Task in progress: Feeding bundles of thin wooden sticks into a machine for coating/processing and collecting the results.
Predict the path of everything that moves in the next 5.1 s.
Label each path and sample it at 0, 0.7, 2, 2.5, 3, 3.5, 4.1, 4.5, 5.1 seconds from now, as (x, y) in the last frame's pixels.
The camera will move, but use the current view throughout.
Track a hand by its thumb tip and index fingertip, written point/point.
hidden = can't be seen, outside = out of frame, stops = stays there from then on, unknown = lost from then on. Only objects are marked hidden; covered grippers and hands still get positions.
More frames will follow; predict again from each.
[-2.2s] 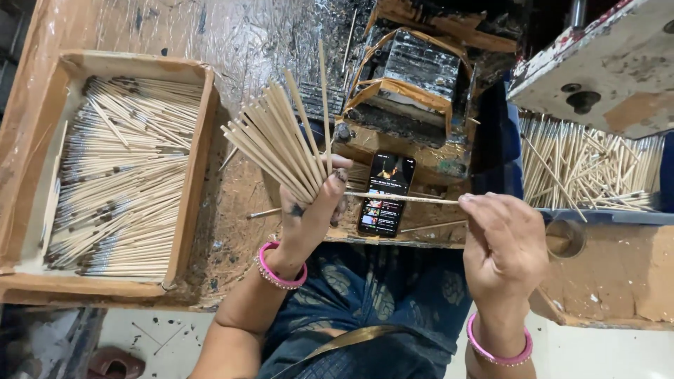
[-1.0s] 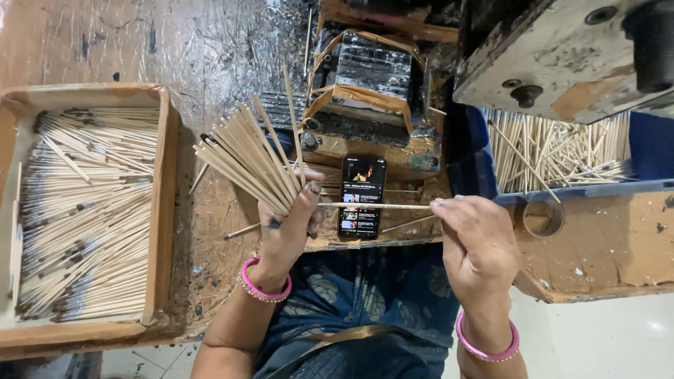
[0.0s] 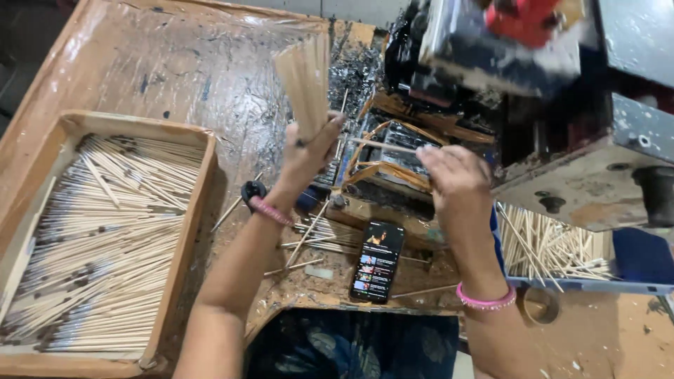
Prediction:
bundle of thin wooden sticks: (306, 89) (321, 109) (332, 94) (322, 109) (389, 231) (329, 85) (340, 88) (298, 210) (345, 201)
thin wooden stick: (383, 145) (403, 139) hidden hidden hidden hidden hidden hidden hidden
thin wooden stick: hidden hidden hidden hidden (430, 242) (393, 143) (381, 134) (431, 199) hidden
left hand: (340, 128)/(345, 130) (347, 125)/(355, 121) (355, 122)/(366, 116) (346, 137)/(354, 130) (386, 247)/(388, 243) (348, 126)/(348, 133) (360, 118)/(360, 131) (308, 213)/(309, 206) (351, 231)/(351, 232)
right hand: (428, 178)/(419, 161) (454, 171)/(449, 162) (449, 185)/(444, 154) (455, 177)/(453, 164) (464, 267)/(473, 249) (443, 172)/(428, 148) (446, 173)/(440, 153) (478, 231)/(480, 217) (443, 241)/(439, 231)

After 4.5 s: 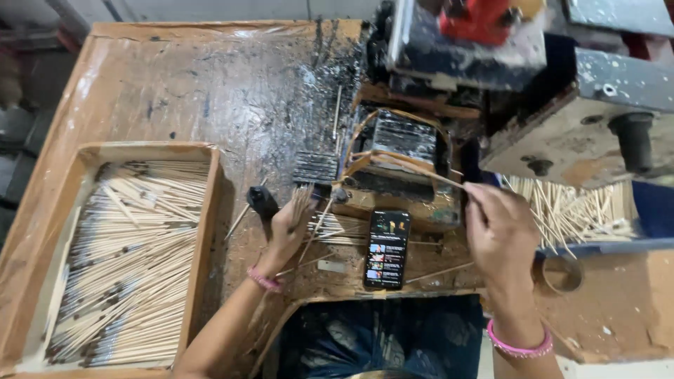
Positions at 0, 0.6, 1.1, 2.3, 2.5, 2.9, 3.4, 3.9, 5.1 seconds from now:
bundle of thin wooden sticks: (300, 204) (340, 187) (318, 77) (363, 193) (309, 124) (322, 81) (325, 92) (358, 202) (317, 80)
thin wooden stick: hidden (397, 209) (387, 122) hidden hidden hidden hidden hidden hidden
thin wooden stick: hidden hidden hidden (420, 212) (378, 170) (389, 123) (391, 114) hidden hidden
thin wooden stick: hidden hidden hidden hidden hidden hidden hidden (401, 208) (366, 115)
left hand: (310, 206)/(311, 200) (350, 216)/(351, 217) (343, 110)/(344, 120) (364, 220)/(365, 221) (329, 152)/(330, 162) (345, 108)/(346, 120) (342, 117)/(345, 126) (362, 224)/(366, 219) (343, 104)/(343, 113)
right hand: (474, 196)/(474, 181) (439, 211)/(434, 202) (431, 153)/(425, 126) (442, 217)/(438, 210) (423, 186)/(419, 174) (439, 152)/(430, 125) (449, 135)/(443, 120) (474, 236)/(482, 217) (436, 139)/(431, 126)

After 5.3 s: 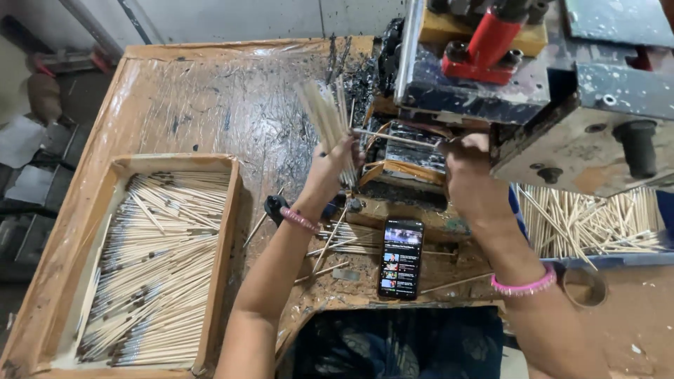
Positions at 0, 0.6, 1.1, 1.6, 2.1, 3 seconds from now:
bundle of thin wooden sticks: (329, 120) (408, 236) (338, 104) (340, 101) (287, 219) (337, 100)
thin wooden stick: hidden (452, 249) (397, 144) hidden hidden hidden
left hand: (350, 135)/(353, 140) (401, 256)/(403, 257) (357, 130)/(360, 136) (359, 125)/(360, 134) (310, 227)/(314, 222) (360, 127)/(360, 137)
right hand: (448, 159)/(445, 152) (470, 250)/(464, 238) (441, 165)/(428, 145) (453, 163)/(445, 139) (534, 241)/(544, 228) (449, 169)/(443, 144)

